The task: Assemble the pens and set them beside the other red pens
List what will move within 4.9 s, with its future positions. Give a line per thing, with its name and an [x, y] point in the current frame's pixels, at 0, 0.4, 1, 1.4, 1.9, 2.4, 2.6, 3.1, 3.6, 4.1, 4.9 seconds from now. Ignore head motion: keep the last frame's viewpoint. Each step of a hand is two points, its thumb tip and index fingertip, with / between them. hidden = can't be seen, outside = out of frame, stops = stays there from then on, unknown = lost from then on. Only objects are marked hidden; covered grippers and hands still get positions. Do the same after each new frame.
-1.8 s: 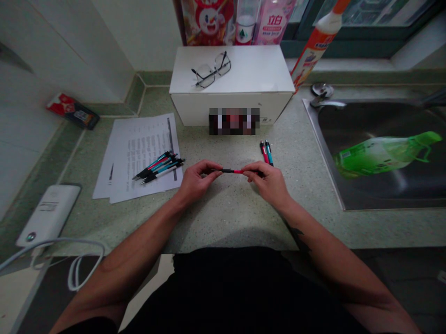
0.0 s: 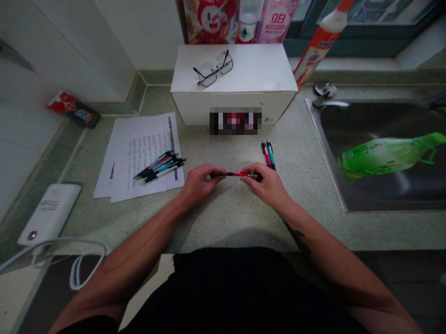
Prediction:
right hand: [241, 178]/[241, 173] [241, 174]/[240, 178] [241, 174]/[240, 175] [242, 174]/[240, 175] [242, 175]/[240, 175] [242, 174]/[240, 175] [243, 174]/[241, 178] [241, 176]/[242, 171] [245, 169]/[248, 180] [253, 161]/[250, 154] [249, 164]/[250, 148]

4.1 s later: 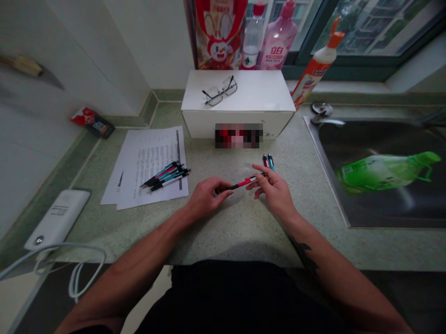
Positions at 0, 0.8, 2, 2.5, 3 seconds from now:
red pen with black grip: [241, 185] [242, 183] [281, 166] [280, 169] [276, 174]
left hand: [232, 192]/[231, 189] [233, 192]/[230, 191] [230, 188]/[230, 181] [227, 188]/[227, 182] [206, 223]/[207, 215]
right hand: [256, 174]/[252, 166] [251, 177]/[252, 161] [279, 164]/[283, 161] [273, 169]/[280, 163] [279, 176]/[288, 167]

